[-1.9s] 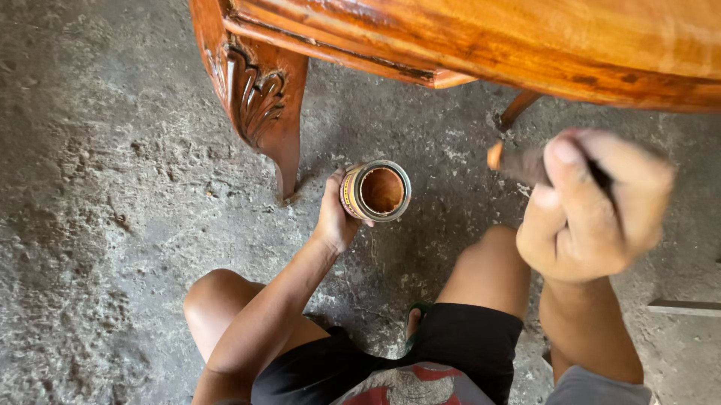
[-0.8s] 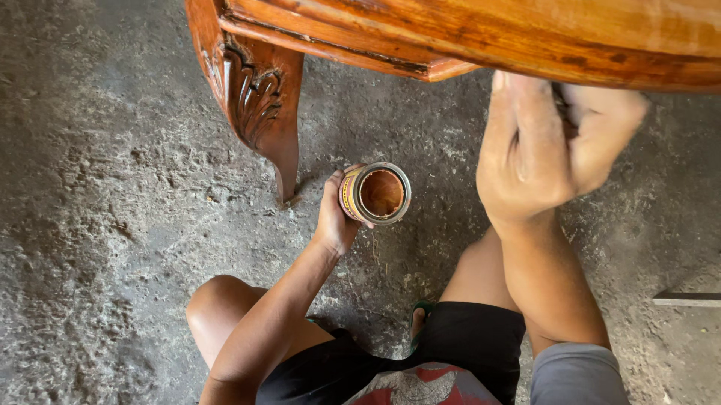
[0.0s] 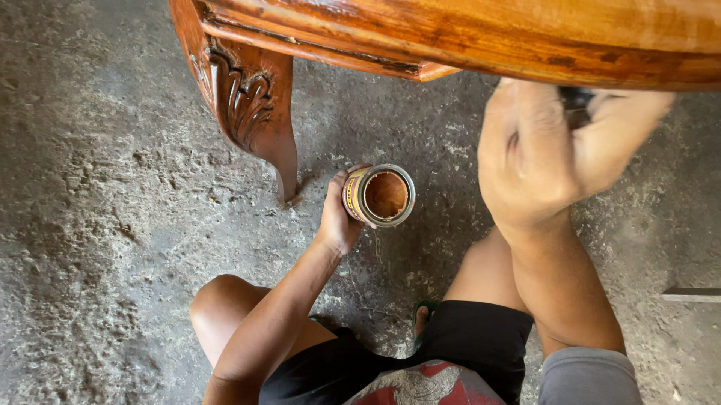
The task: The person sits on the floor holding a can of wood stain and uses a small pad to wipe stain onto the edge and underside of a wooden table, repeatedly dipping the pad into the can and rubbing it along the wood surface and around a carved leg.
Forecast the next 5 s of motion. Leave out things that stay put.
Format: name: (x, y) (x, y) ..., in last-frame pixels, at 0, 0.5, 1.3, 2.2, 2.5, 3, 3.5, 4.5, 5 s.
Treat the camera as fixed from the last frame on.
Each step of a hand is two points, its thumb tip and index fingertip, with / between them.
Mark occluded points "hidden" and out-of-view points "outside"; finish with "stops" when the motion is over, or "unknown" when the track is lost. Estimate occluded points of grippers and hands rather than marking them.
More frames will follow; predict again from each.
small yellow-labelled can of wood filler: (380, 196) (374, 192) (384, 198) (376, 192) (379, 192) (374, 189) (366, 186) (346, 176) (360, 199)
small metal putty scraper: (575, 104) (621, 109) (612, 115) (639, 112) (553, 97) (523, 97) (547, 134) (370, 229) (447, 185)
left hand: (339, 171)/(369, 165) (334, 168)/(364, 163) (342, 171)/(371, 166) (335, 168)/(365, 163) (338, 169)/(368, 163) (335, 168)/(366, 162) (327, 165)/(360, 163) (316, 169)/(360, 161) (340, 187)/(373, 190)
right hand: (527, 72)/(524, 48) (584, 80)/(568, 43) (566, 106)/(564, 54) (581, 108)/(582, 57) (527, 92)/(527, 65) (496, 90)/(504, 62) (535, 187)/(535, 169) (387, 262)/(392, 260) (444, 200)/(437, 195)

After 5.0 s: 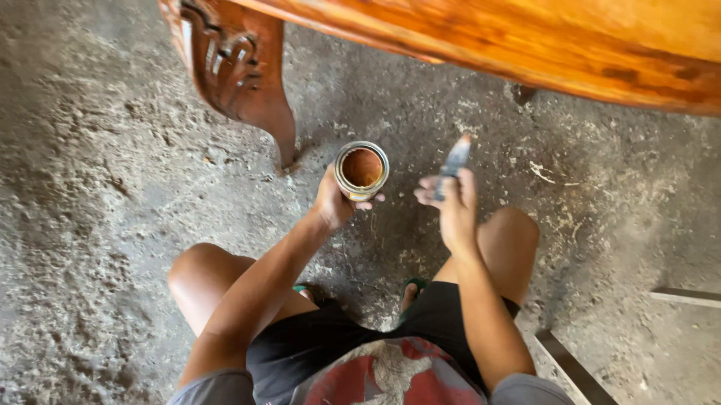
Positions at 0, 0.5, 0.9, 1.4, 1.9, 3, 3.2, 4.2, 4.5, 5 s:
small yellow-labelled can of wood filler: (362, 171) (367, 199) stops
small metal putty scraper: (454, 164) (405, 184) (406, 173) (423, 187) hidden (501, 171) (514, 101) (448, 69) (369, 39) (370, 40)
round metal can lid: hidden (356, 198) (382, 199) (386, 204) (380, 204) (369, 195) (368, 189) (360, 205) stops
left hand: (341, 157)/(376, 162) (343, 179)/(330, 175) (398, 209)/(392, 182) (394, 200)/(390, 172) (489, 225)/(491, 182) (362, 215)/(378, 175) (361, 212)/(380, 169) (355, 233)/(371, 187) stops
right hand: (449, 180)/(442, 174) (398, 185)/(397, 183) (417, 178)/(420, 167) (438, 190)/(438, 185) (404, 207)/(409, 178) (492, 186)/(505, 176) (500, 132)/(514, 111) (468, 62)/(522, 31) (386, 53)/(425, 25) (390, 52)/(431, 21)

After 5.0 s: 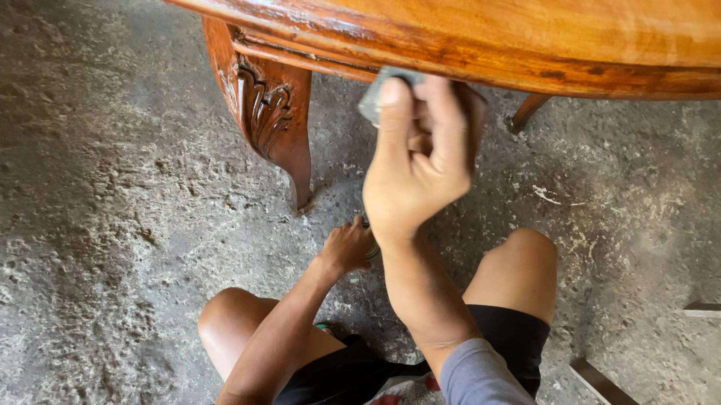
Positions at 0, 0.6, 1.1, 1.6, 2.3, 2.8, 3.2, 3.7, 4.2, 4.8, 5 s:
small metal putty scraper: (383, 91) (362, 90) (392, 96) (339, 89) (428, 225) (382, 234) (383, 232) (422, 231) (604, 138) (646, 112) (646, 110)
round metal can lid: (370, 244) (370, 243) (370, 242) (374, 239) (378, 235) (356, 212) (363, 214) (359, 220) (373, 226) (393, 235) (384, 235)
left hand: (365, 272)/(378, 225) (363, 271)/(373, 230) (363, 268)/(376, 227) (370, 261)/(380, 222) (380, 255)/(382, 217) (367, 238)/(356, 192) (375, 237)/(361, 192) (372, 239)/(360, 198) (376, 255)/(392, 219) (391, 256)/(405, 215) (383, 258)/(394, 217)
right hand: (399, 98)/(428, 73) (381, 99)/(413, 81) (414, 101)/(443, 82) (337, 105)/(363, 82) (437, 233)/(434, 221) (387, 232)/(384, 225) (379, 230)/(378, 223) (438, 238)/(433, 228) (614, 163)/(622, 151) (591, 96)/(600, 65) (588, 84)/(600, 56)

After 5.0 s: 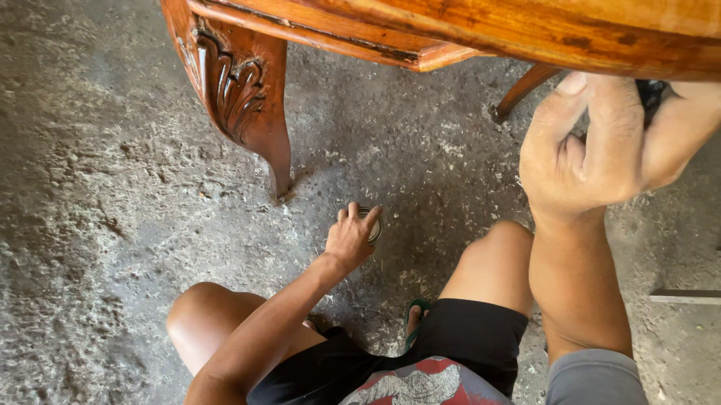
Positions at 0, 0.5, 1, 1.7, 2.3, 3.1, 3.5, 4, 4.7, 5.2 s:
small metal putty scraper: (650, 97) (599, 108) (646, 115) (717, 99) (703, 106) (635, 109) (628, 113) (579, 101) (688, 123) (590, 101)
right hand: (588, 68)/(604, 36) (552, 69)/(562, 58) (600, 69)/(610, 53) (660, 71)/(660, 41) (656, 87)/(656, 48) (586, 98)/(601, 69) (586, 104)/(591, 77) (533, 82)/(543, 57) (652, 128)/(667, 90) (544, 88)/(543, 65)

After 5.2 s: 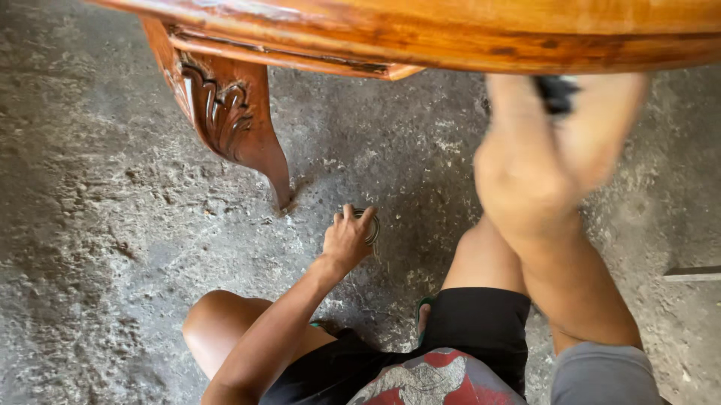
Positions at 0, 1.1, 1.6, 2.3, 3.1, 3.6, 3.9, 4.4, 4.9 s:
small metal putty scraper: (554, 93) (449, 111) (459, 106) (463, 96) (403, 91) (508, 113) (676, 79) (660, 78) (665, 78)
left hand: (371, 253)/(373, 208) (355, 247)/(358, 206) (356, 248)/(360, 209) (357, 252)/(358, 212) (356, 254)/(361, 213) (354, 255)/(360, 214) (364, 263)/(370, 222) stops
right hand: (512, 85)/(507, 64) (480, 100)/(511, 75) (480, 97)/(500, 69) (486, 85)/(537, 51) (429, 94)/(454, 65) (530, 129)/(536, 121) (622, 70)/(610, 40) (617, 45)/(622, 25) (620, 44)/(615, 23)

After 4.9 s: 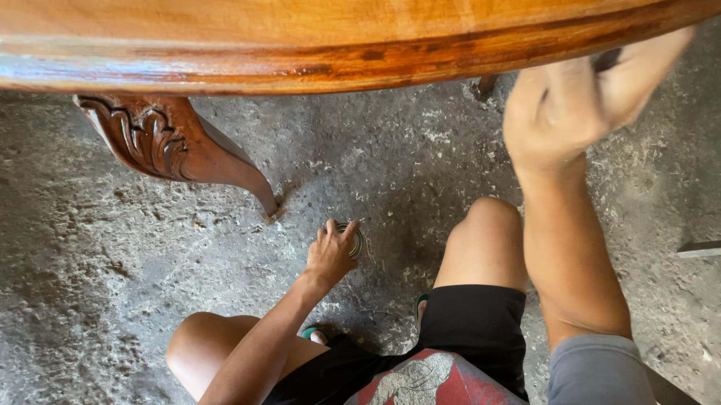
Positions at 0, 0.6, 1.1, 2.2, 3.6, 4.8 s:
small metal putty scraper: (606, 60) (611, 60) (615, 61) (368, 90) (465, 82) (391, 86)
right hand: (557, 25)/(544, 3) (592, 17)/outside (559, 54)/(552, 41) (326, 67)/(288, 37) (428, 65)/(411, 34) (410, 93)/(438, 63)

